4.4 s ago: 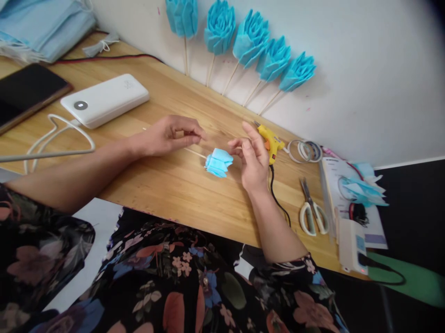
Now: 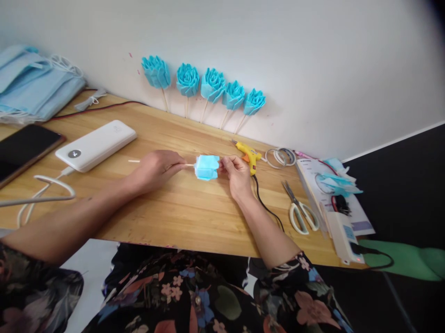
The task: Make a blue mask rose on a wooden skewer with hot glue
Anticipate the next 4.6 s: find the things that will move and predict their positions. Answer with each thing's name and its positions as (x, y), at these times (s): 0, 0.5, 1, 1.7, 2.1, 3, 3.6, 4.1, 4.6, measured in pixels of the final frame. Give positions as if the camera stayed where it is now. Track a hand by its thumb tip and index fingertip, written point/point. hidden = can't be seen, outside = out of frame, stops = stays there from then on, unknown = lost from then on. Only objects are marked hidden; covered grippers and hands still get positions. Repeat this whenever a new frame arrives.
blue mask rose on a wooden skewer: (207, 167) (202, 163) (187, 170) (185, 168) (191, 150) (192, 118) (187, 137) (188, 146) (188, 141)
left hand: (188, 165)/(185, 169) (182, 159)/(184, 162) (185, 176)/(184, 167) (183, 172)/(184, 164) (196, 171)/(196, 159) (203, 143)/(189, 39) (204, 148)/(177, 84) (202, 151)/(182, 106) (201, 143)/(180, 108)
right hand: (222, 155)/(222, 163) (225, 154)/(223, 161) (219, 158)/(221, 164) (217, 161)/(214, 161) (200, 170)/(193, 161) (214, 159)/(204, 166) (208, 166)/(197, 172) (207, 167)/(197, 172) (206, 163)/(197, 172)

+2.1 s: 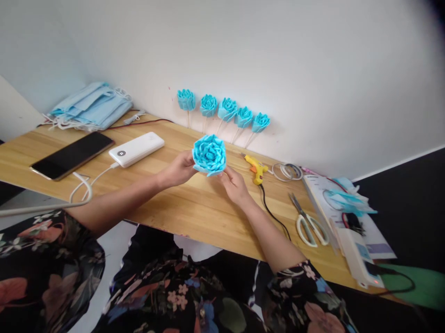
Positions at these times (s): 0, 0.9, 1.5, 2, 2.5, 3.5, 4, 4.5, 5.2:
blue mask rose on a wooden skewer: (209, 155) (213, 131) (207, 145) (206, 153) (206, 150) (220, 140) (231, 143) (236, 139) (229, 138)
left hand: (214, 169)/(212, 163) (223, 145)/(217, 83) (222, 152)/(205, 108) (218, 156)/(205, 123) (218, 150)/(203, 124) (220, 163)/(226, 97) (248, 157)/(261, 112) (217, 139)/(245, 99) (235, 164)/(235, 92)
right hand: (215, 172)/(209, 165) (227, 164)/(217, 171) (222, 170)/(211, 176) (221, 171)/(210, 177) (220, 168)/(211, 177) (228, 167)/(217, 173) (229, 165)/(219, 172) (234, 162)/(227, 176) (234, 162)/(227, 174)

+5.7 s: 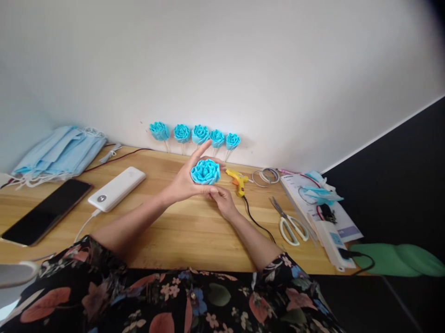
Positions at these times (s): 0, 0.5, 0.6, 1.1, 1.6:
blue mask rose on a wooden skewer: (205, 172) (203, 173) (203, 170) (193, 169) (198, 177)
left hand: (218, 195)/(214, 142) (216, 179)/(213, 151) (216, 180)/(211, 142) (208, 183)/(206, 184) (200, 182)/(198, 188)
right hand: (211, 188)/(208, 198) (209, 187)/(204, 193) (210, 186)/(204, 193) (206, 187)/(202, 189) (191, 203)/(215, 148)

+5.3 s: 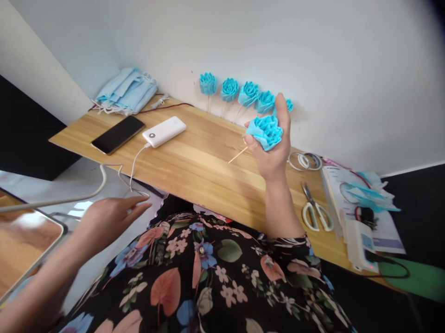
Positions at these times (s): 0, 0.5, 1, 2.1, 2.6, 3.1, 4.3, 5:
blue mask rose on a wooden skewer: (265, 132) (268, 124) (279, 103) (235, 128) (242, 125) (240, 127) (228, 157) (224, 143)
left hand: (149, 204)/(148, 200) (159, 193)/(162, 191) (143, 209)/(144, 207) (232, 142)/(227, 147) (232, 143)/(232, 142) (232, 141)/(228, 145) (238, 166)/(242, 151) (237, 157)/(240, 126)
right hand: (241, 141)/(273, 95) (249, 129)/(274, 86) (256, 110)/(298, 58) (223, 147)/(241, 81) (230, 121)/(251, 84) (240, 143)/(264, 92) (223, 154)/(221, 149) (229, 149)/(223, 141)

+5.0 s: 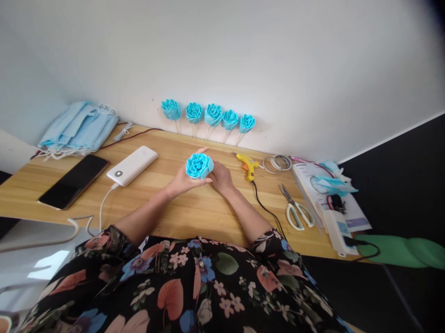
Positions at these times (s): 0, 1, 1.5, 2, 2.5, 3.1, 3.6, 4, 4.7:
blue mask rose on a wooden skewer: (199, 166) (197, 166) (195, 152) (192, 159) (189, 159) (200, 157) (195, 161) (198, 154) (191, 153)
left hand: (213, 183)/(210, 149) (209, 182)/(206, 158) (205, 171)/(202, 141) (203, 176)/(196, 139) (201, 166)/(194, 152) (205, 186)/(201, 138) (205, 172)/(196, 155) (205, 177)/(198, 142) (202, 170)/(197, 137)
right hand: (206, 169)/(198, 162) (206, 166)/(203, 165) (205, 165)/(201, 164) (205, 166)/(199, 164) (205, 167)/(199, 164) (207, 166)/(201, 165) (206, 167)/(201, 166) (206, 164)/(208, 166) (205, 165)/(204, 168)

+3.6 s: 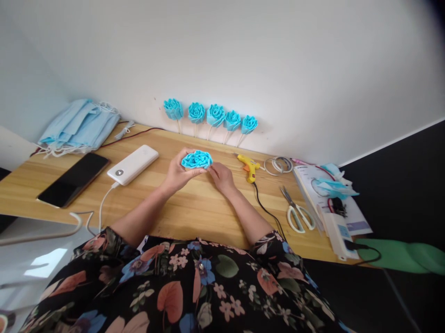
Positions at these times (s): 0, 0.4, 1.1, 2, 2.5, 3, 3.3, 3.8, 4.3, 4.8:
blue mask rose on a wooden skewer: (196, 161) (200, 154) (193, 153) (192, 153) (192, 148) (188, 151) (190, 149) (194, 149) (195, 149) (189, 152)
left hand: (207, 173)/(198, 155) (207, 177)/(200, 142) (204, 171)/(199, 137) (205, 170)/(203, 143) (199, 165)/(191, 130) (194, 154)/(192, 145) (196, 154)/(192, 143) (197, 162)/(199, 145) unknown

